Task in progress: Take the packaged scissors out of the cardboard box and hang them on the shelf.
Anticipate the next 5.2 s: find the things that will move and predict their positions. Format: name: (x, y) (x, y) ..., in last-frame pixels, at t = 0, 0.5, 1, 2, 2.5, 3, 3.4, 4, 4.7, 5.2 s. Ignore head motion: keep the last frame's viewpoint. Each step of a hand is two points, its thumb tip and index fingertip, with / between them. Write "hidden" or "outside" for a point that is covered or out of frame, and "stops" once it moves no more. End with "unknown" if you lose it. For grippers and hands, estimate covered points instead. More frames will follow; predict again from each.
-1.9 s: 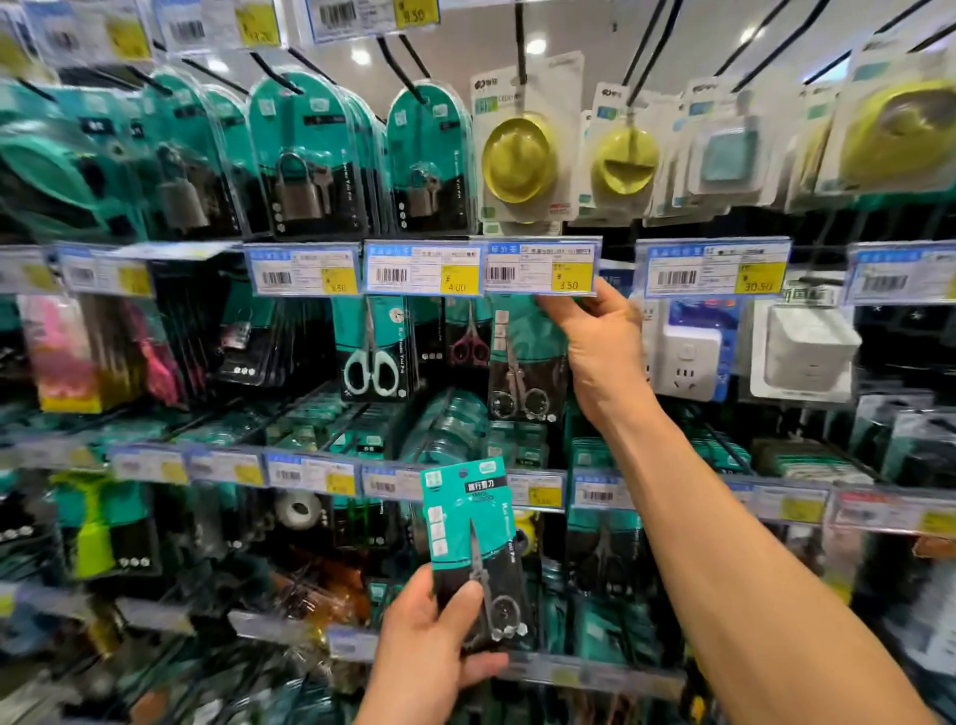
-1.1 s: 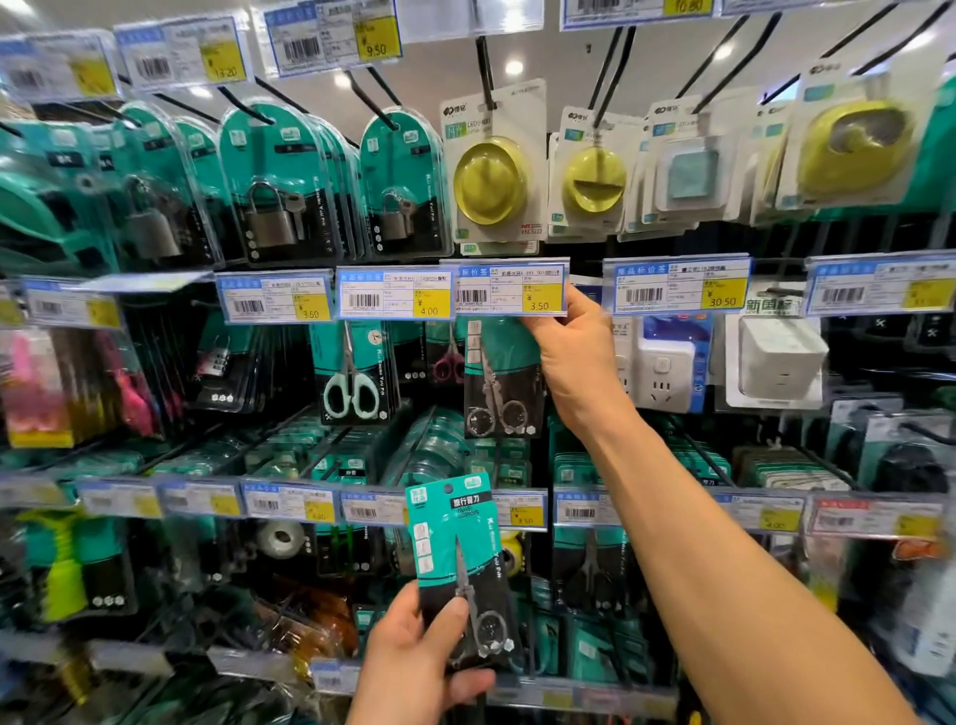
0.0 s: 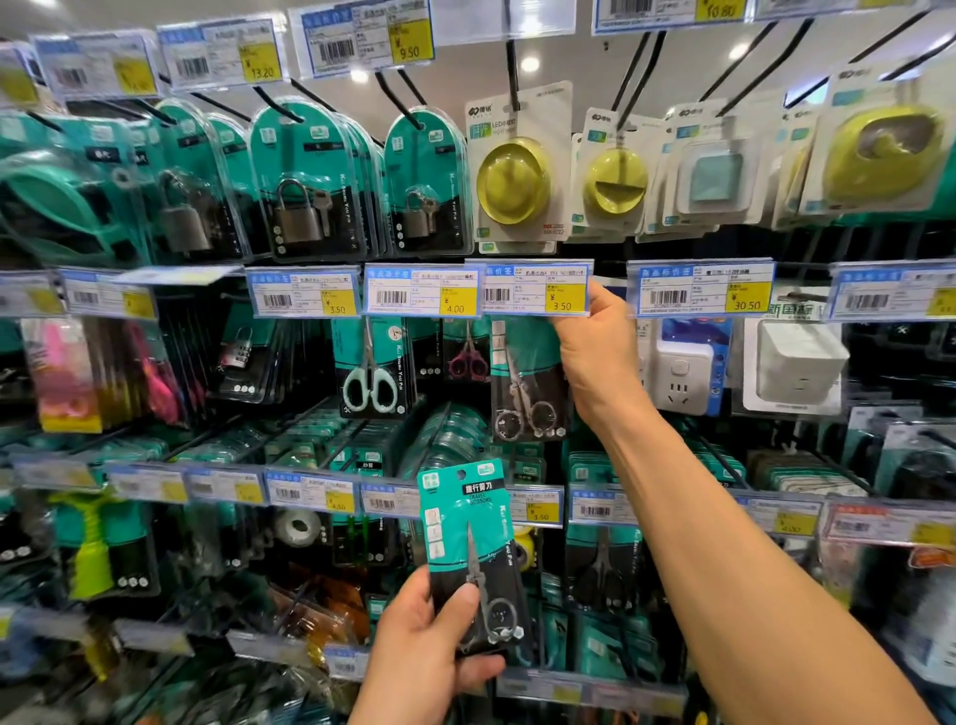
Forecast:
teal and black scissors pack: (529, 375) (531, 364) (525, 354) hidden hidden hidden hidden hidden hidden hidden
teal and black scissors pack: (474, 556) (472, 549) (498, 525) (537, 430) (535, 378) (530, 363) (535, 370) (528, 373) (528, 359) (531, 360)
left hand: (474, 590)/(475, 562) (474, 581)/(472, 552) (492, 557)/(499, 537) (519, 484)/(522, 474) (514, 431)/(510, 428) (508, 417)/(503, 407) (508, 420)/(500, 412) (503, 423)/(504, 426) (512, 439)/(506, 421) (544, 541)/(535, 495)
right hand: (530, 294)/(530, 285) (545, 298)/(558, 296) (536, 387)/(524, 378) (544, 360)/(556, 360) (530, 307)/(537, 287) (519, 297)/(531, 276) (530, 301)/(527, 287) (536, 308)/(534, 296) (548, 317)/(548, 312) (547, 462)/(557, 411)

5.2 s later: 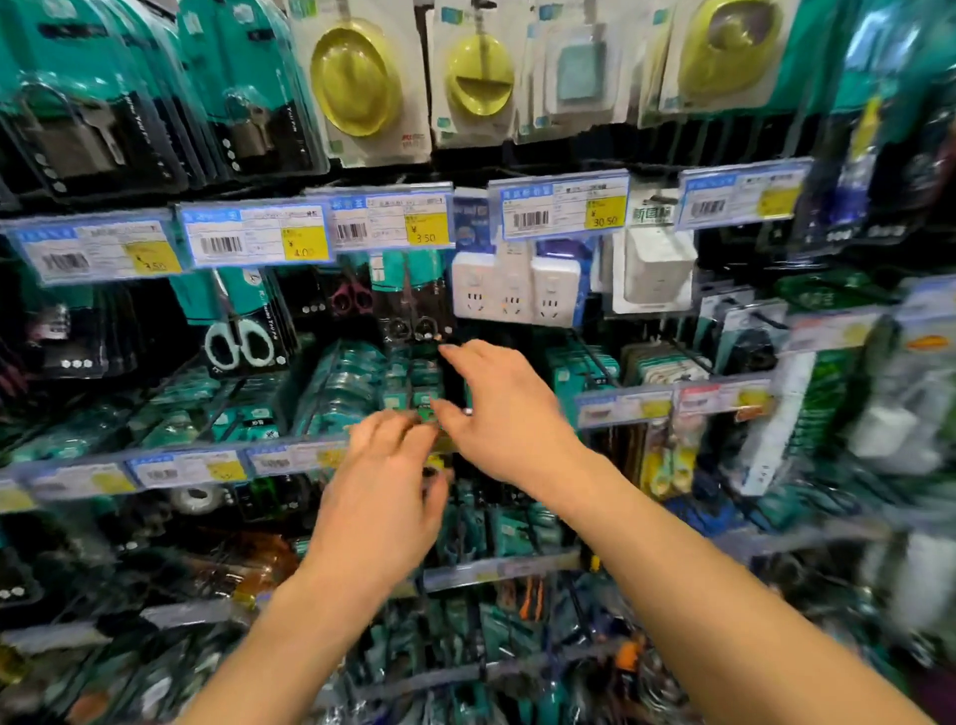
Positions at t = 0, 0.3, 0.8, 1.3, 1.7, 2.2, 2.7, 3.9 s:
left hand: (445, 471)/(433, 429) (474, 530)/(460, 464) outside outside outside outside outside outside
right hand: (439, 398)/(445, 344) (517, 513)/(519, 445) outside outside outside outside outside outside

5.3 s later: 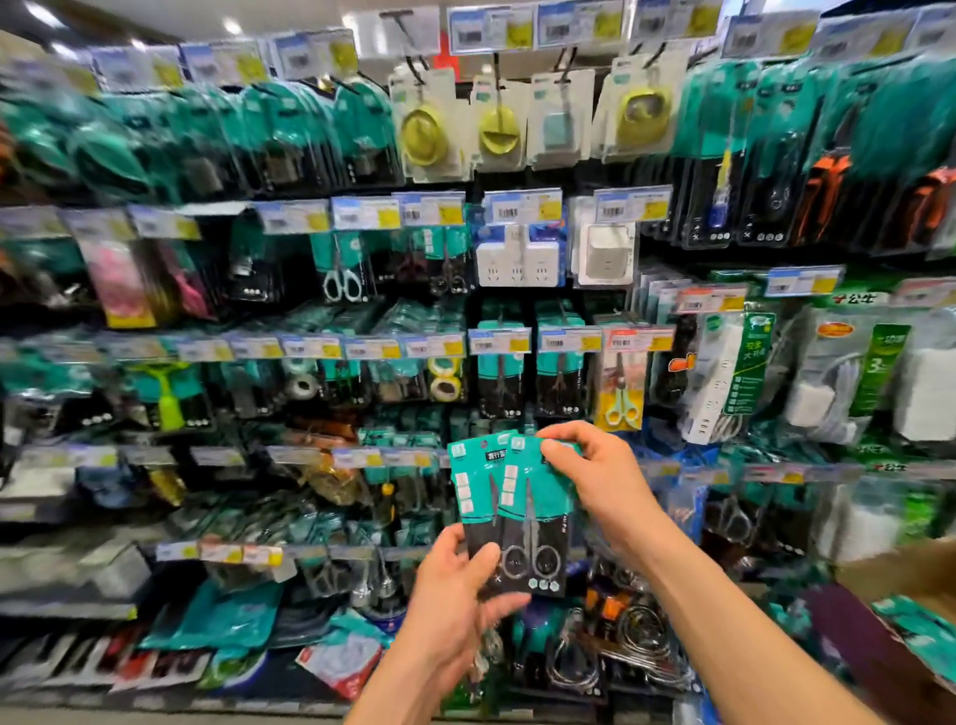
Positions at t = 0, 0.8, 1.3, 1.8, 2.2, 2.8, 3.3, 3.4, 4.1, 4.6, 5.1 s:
teal and black scissors pack: (535, 516) (437, 347) (436, 267) (434, 261) (434, 262) (444, 261) (435, 249) (435, 249) hidden hidden hidden
teal and black scissors pack: (481, 508) (393, 378) (404, 377) (410, 381) (419, 369) (414, 360) (424, 337) (428, 333) (439, 281) (432, 259) (435, 262)
left hand: (496, 547)/(495, 529) (394, 403)/(397, 395) (401, 398)/(402, 389) (409, 401)/(405, 391) (419, 389)/(419, 381) (413, 382)/(416, 373) (418, 357)/(421, 349) (421, 354)/(424, 346) (430, 323)/(419, 315) (438, 344)/(427, 328) (434, 358)/(423, 330)
right hand: (543, 445)/(537, 442) (446, 305)/(443, 306) (435, 232)/(436, 219) (428, 217)/(431, 208) (429, 216)/(427, 205) (444, 217)/(455, 206) (449, 260)/(448, 252) (432, 284)/(428, 279) (438, 240)/(442, 237) (427, 218)/(428, 207) (432, 213)/(427, 203)

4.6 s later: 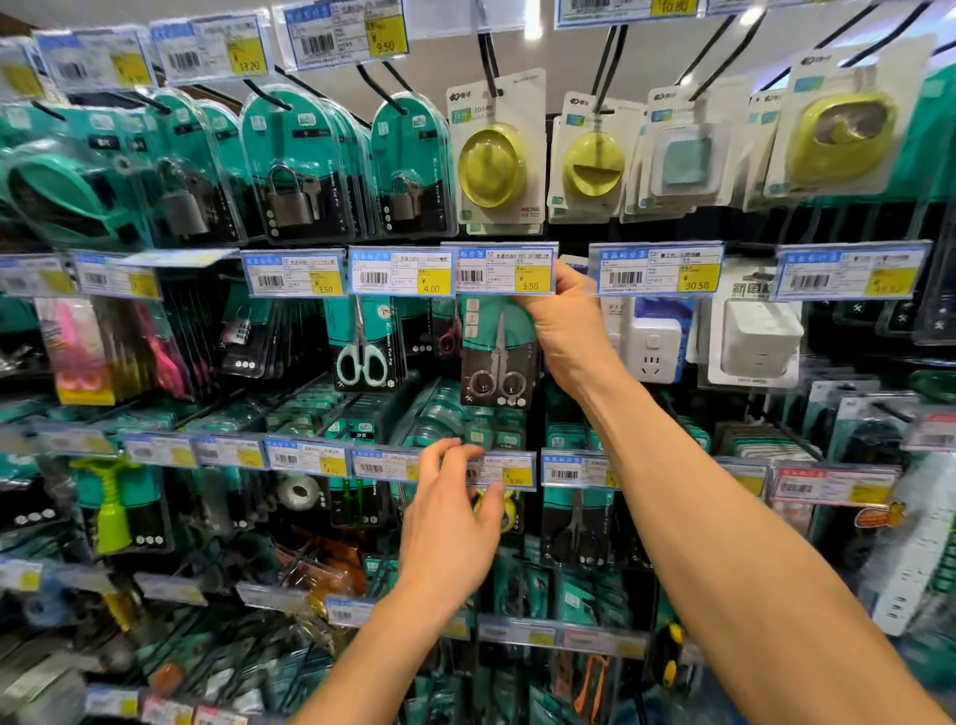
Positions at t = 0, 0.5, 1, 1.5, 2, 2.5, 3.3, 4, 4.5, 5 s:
left hand: (500, 475)/(482, 444) (491, 495)/(476, 446) (491, 493)/(478, 442) (498, 487)/(480, 440) (546, 543)/(536, 480) outside outside outside outside outside
right hand: (495, 282)/(500, 266) (502, 275)/(497, 260) (517, 279)/(523, 269) (524, 362)/(544, 324) (578, 531)/(580, 468) outside outside outside outside outside

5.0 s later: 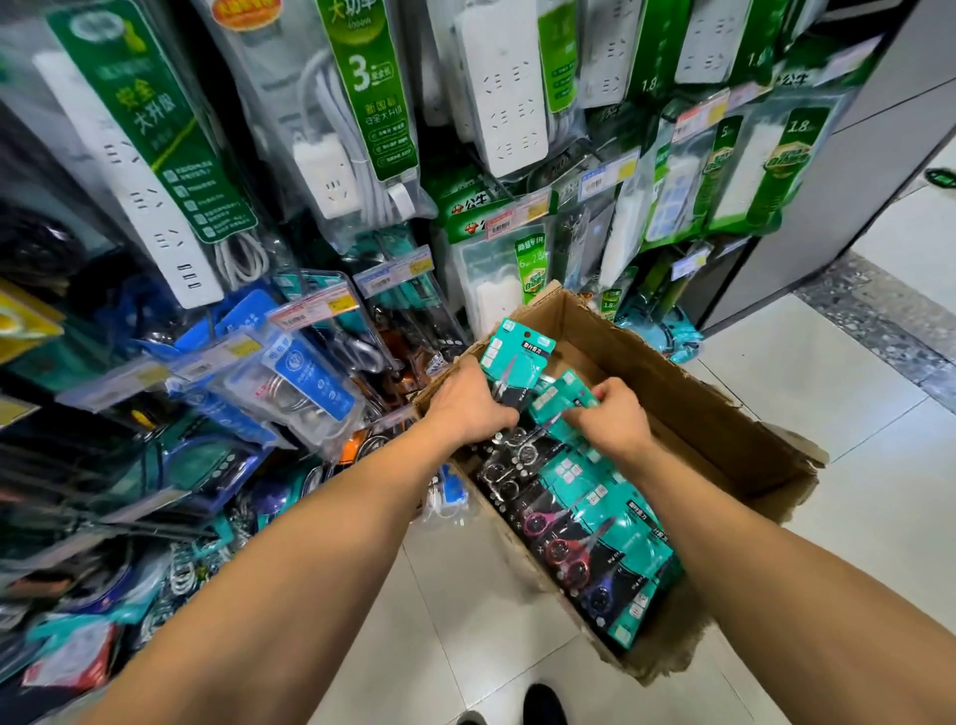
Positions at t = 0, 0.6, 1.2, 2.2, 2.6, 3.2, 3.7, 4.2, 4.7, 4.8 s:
teal and black scissors pack: (559, 410) (485, 410) outside outside hidden hidden hidden hidden hidden hidden
teal and black scissors pack: (511, 368) (374, 413) outside outside outside outside outside outside outside outside
left hand: (516, 417)/(477, 374) (419, 472)/(364, 430) outside outside outside outside outside outside outside outside
right hand: (564, 412)/(589, 403) (487, 367)/(469, 348) outside unknown

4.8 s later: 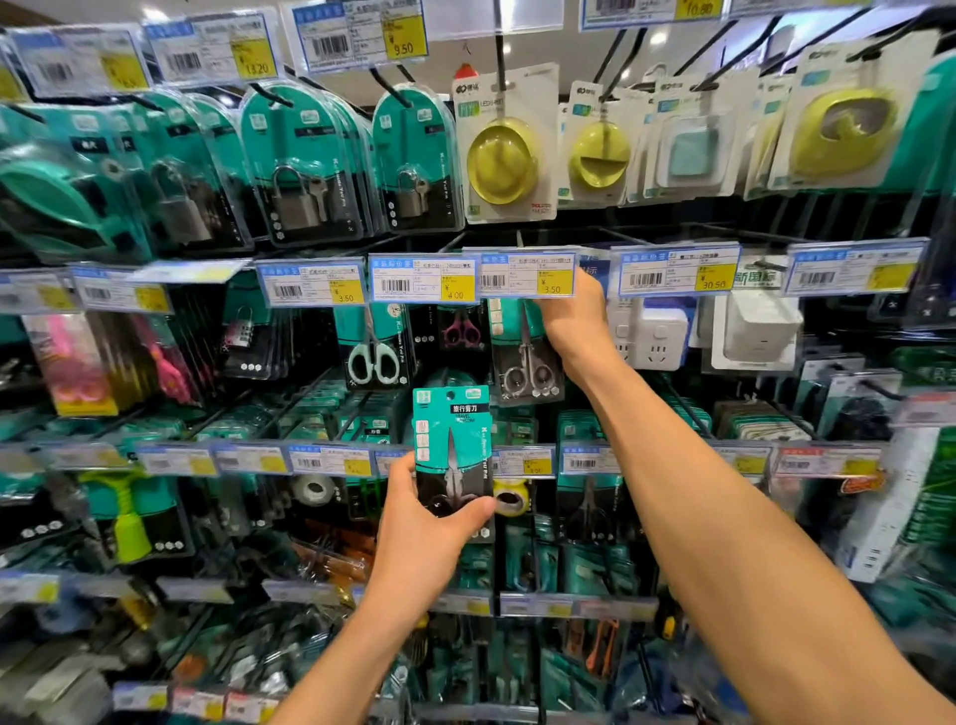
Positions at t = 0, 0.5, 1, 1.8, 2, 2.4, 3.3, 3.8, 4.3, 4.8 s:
teal and black scissors pack: (526, 347) (523, 357) (518, 354) (528, 341) (521, 324) (521, 324) hidden hidden hidden hidden
teal and black scissors pack: (453, 451) (459, 466) (460, 464) (470, 442) (488, 423) (524, 425) (528, 344) (529, 354) (522, 341) (519, 338)
left hand: (499, 495)/(441, 449) (499, 504)/(437, 459) (504, 506)/(445, 458) (517, 488)/(453, 436) (531, 470)/(465, 415) (529, 469)/(515, 433) (510, 487)/(481, 437) (502, 499)/(479, 443) stops
right hand: (528, 276)/(522, 281) (525, 287)/(523, 263) (522, 279)/(518, 263) (548, 284)/(550, 280) (554, 308)/(563, 310) (537, 370)/(537, 367) (528, 283)/(534, 268) (526, 288)/(520, 266) (534, 285)/(533, 276) (540, 342)/(566, 301)

